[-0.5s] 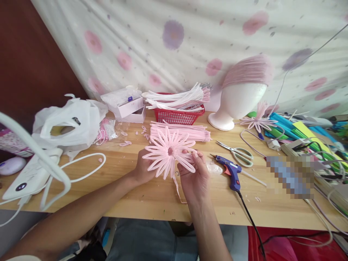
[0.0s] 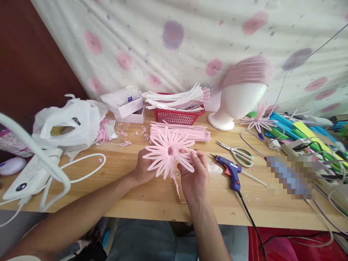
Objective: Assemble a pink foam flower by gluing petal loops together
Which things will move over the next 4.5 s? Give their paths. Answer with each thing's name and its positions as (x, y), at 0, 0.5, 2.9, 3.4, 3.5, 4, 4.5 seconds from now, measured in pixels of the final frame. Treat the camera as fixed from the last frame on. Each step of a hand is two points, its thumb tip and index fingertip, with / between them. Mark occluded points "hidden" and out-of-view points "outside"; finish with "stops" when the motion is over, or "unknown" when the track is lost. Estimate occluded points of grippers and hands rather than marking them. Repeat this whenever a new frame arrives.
right hand: (192, 152)/(194, 154) (198, 153)/(193, 154) (190, 159)/(194, 163) (196, 161)/(193, 165) (196, 161)/(192, 163) (161, 173)/(170, 158) (181, 161)/(186, 156)

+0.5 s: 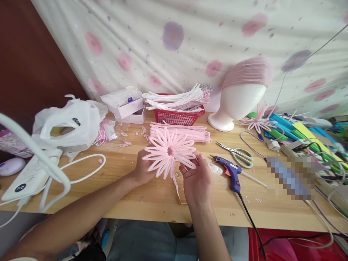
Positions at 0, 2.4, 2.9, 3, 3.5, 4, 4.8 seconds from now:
pink looped-petal flower: (170, 152) (171, 152) (169, 151) (169, 151) (166, 148) (174, 152) (184, 153)
right hand: (198, 154)/(193, 155) (191, 160)/(194, 164) (196, 162)/(193, 165) (196, 161)/(192, 164) (161, 174)/(170, 159) (181, 161)/(186, 156) (194, 152)/(194, 152)

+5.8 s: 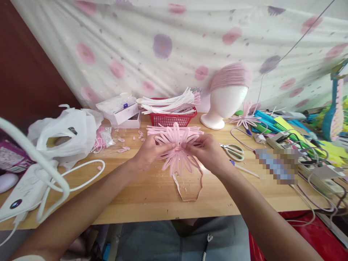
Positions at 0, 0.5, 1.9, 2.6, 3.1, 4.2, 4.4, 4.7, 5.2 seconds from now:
pink looped-petal flower: (177, 147) (178, 145) (172, 149) (159, 138) (159, 140) (161, 148) (162, 151) (161, 153) (163, 154)
left hand: (181, 146)/(177, 144) (183, 141)/(179, 140) (161, 137)/(165, 142) (156, 143)/(155, 140) (154, 143)/(155, 140) (157, 145)/(161, 145) (162, 152)/(164, 148) (167, 153)/(164, 152) (169, 150)/(165, 155)
right hand: (180, 144)/(180, 149) (180, 141)/(178, 139) (177, 143)/(174, 143) (164, 135)/(163, 137) (163, 137)/(161, 140) (171, 155)/(163, 152) (173, 163)/(166, 159) (173, 165)/(168, 163) (175, 160)/(172, 158)

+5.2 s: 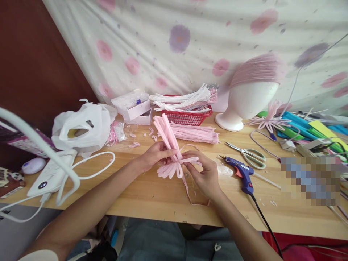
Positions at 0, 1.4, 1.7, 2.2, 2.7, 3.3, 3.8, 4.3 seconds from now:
left hand: (180, 150)/(176, 154) (177, 142)/(180, 144) (175, 144)/(181, 139) (175, 144)/(184, 140) (180, 148)/(185, 144) (181, 146)/(179, 145) (179, 146)/(182, 142) (184, 150)/(183, 147)
right hand: (185, 162)/(182, 159) (196, 157)/(193, 161) (188, 156)/(185, 156) (190, 148)/(185, 146) (196, 151)/(193, 154) (182, 163)/(182, 158) (186, 164)/(177, 157) (186, 159)/(181, 165)

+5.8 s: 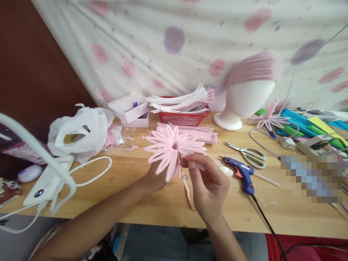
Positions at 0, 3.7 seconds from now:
right hand: (188, 164)/(185, 159) (187, 165)/(193, 158)

